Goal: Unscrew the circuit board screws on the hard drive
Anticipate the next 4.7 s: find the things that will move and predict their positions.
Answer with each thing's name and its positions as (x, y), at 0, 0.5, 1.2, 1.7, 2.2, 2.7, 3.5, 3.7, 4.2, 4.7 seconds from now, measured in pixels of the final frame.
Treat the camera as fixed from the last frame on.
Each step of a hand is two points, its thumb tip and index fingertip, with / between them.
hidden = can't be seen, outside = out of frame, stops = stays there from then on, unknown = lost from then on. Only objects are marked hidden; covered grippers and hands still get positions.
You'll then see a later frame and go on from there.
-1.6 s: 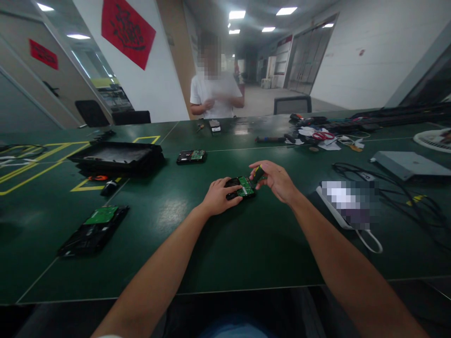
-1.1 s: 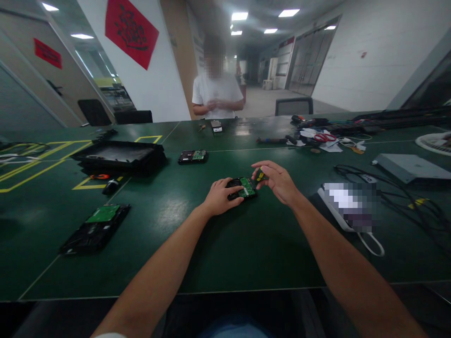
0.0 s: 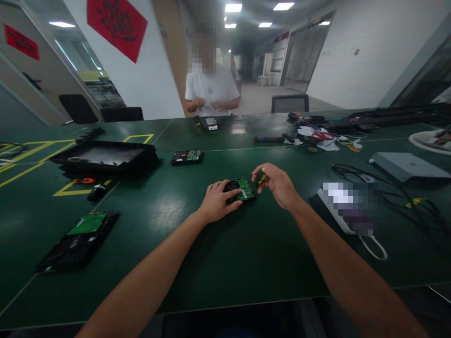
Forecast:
black and yellow screwdriver: (261, 178) (256, 175) (248, 165) (250, 163) (250, 165) (252, 166) (254, 162) (254, 161) (251, 156) (255, 161)
hard drive with green circuit board: (238, 192) (236, 189) (232, 185) (232, 185) (232, 184) (232, 185) (236, 182) stops
left hand: (239, 203)/(241, 191) (239, 199)/(240, 188) (236, 193)/(235, 183) (236, 193)/(235, 183) (236, 194)/(235, 183) (236, 194)/(235, 183) (236, 191)/(239, 180) stops
right hand: (265, 168)/(255, 174) (258, 165)/(255, 169) (248, 156)/(245, 160) (255, 153)/(249, 155) (253, 155)/(248, 159) (253, 155)/(249, 160) (257, 151)/(250, 156) (256, 153)/(249, 153) (248, 159)/(247, 151) (246, 162)/(252, 158)

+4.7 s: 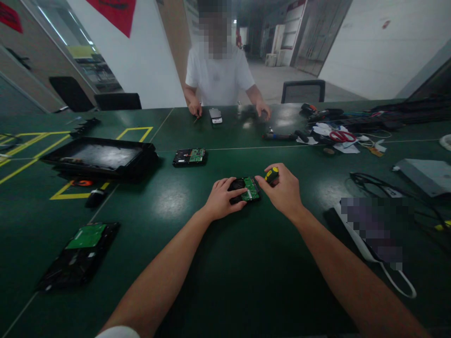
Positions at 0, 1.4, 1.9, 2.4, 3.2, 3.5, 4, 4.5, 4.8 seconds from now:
black and yellow screwdriver: (270, 177) (279, 191) (262, 187) (260, 187) (281, 163) (273, 175) (271, 177) (270, 178) (275, 178)
left hand: (244, 203)/(247, 189) (310, 294)/(315, 286) (285, 308)/(287, 293) (245, 207)/(247, 188) (247, 200)/(230, 180) (248, 205)/(245, 188) (251, 206)/(250, 189) (250, 202)/(252, 190) (252, 202)/(253, 190)
right hand: (259, 177)/(266, 172) (275, 189)/(274, 189) (257, 186)/(256, 188) (255, 186)/(254, 188) (277, 164)/(276, 158) (268, 177)/(269, 176) (269, 183)/(266, 180) (269, 184)/(266, 182) (272, 181)/(270, 178)

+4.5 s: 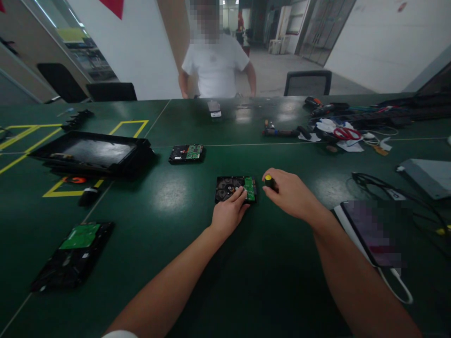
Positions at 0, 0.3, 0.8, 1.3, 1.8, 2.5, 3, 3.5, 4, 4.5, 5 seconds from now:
black and yellow screwdriver: (269, 182) (275, 182) (278, 167) (275, 166) (272, 168) (270, 171) (266, 171) stops
left hand: (248, 205)/(250, 192) (249, 205)/(252, 192) (257, 205)/(254, 190) (252, 203)/(253, 190) stops
right hand: (267, 187)/(265, 186) (271, 185)/(269, 181) (275, 170)/(271, 161) (272, 169)/(269, 163) (268, 172)/(265, 165) (266, 172)/(262, 166) (265, 174)/(260, 162) (267, 174)/(260, 165) (263, 173)/(257, 167) (265, 170)/(262, 165) (262, 172)/(264, 172)

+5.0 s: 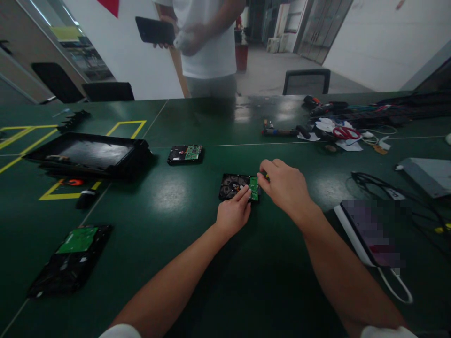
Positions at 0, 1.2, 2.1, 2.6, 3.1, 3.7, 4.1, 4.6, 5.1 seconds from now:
right hand: (262, 172)/(263, 172) (260, 168)/(258, 174) (265, 166)/(261, 169) (262, 167)/(254, 169) (264, 166)/(256, 170) (263, 167)/(265, 170) (265, 161)/(256, 164) (263, 166)/(265, 167) (265, 162)/(256, 160)

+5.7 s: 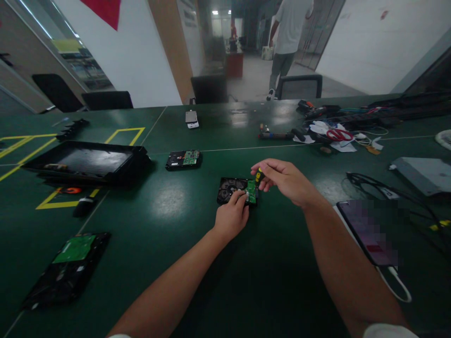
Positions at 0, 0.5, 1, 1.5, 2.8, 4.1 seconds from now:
right hand: (258, 165)/(253, 171) (257, 169)/(260, 172) (259, 166)/(252, 167) (259, 167)/(253, 171) (260, 167)/(262, 169) (258, 168)/(252, 168)

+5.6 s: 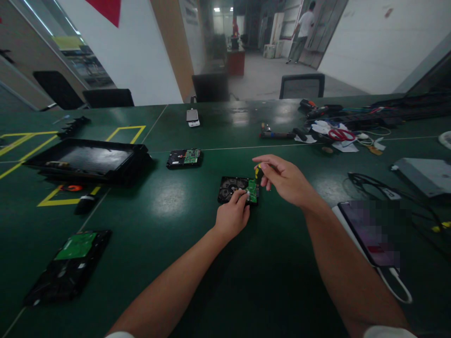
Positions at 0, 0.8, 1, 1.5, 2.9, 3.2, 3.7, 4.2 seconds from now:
right hand: (260, 165)/(252, 163) (263, 163)/(254, 164) (260, 167)/(257, 166) (259, 169)/(262, 167) (263, 168)/(266, 170) (261, 165)/(257, 171) (261, 167)/(265, 171) (263, 163)/(255, 168)

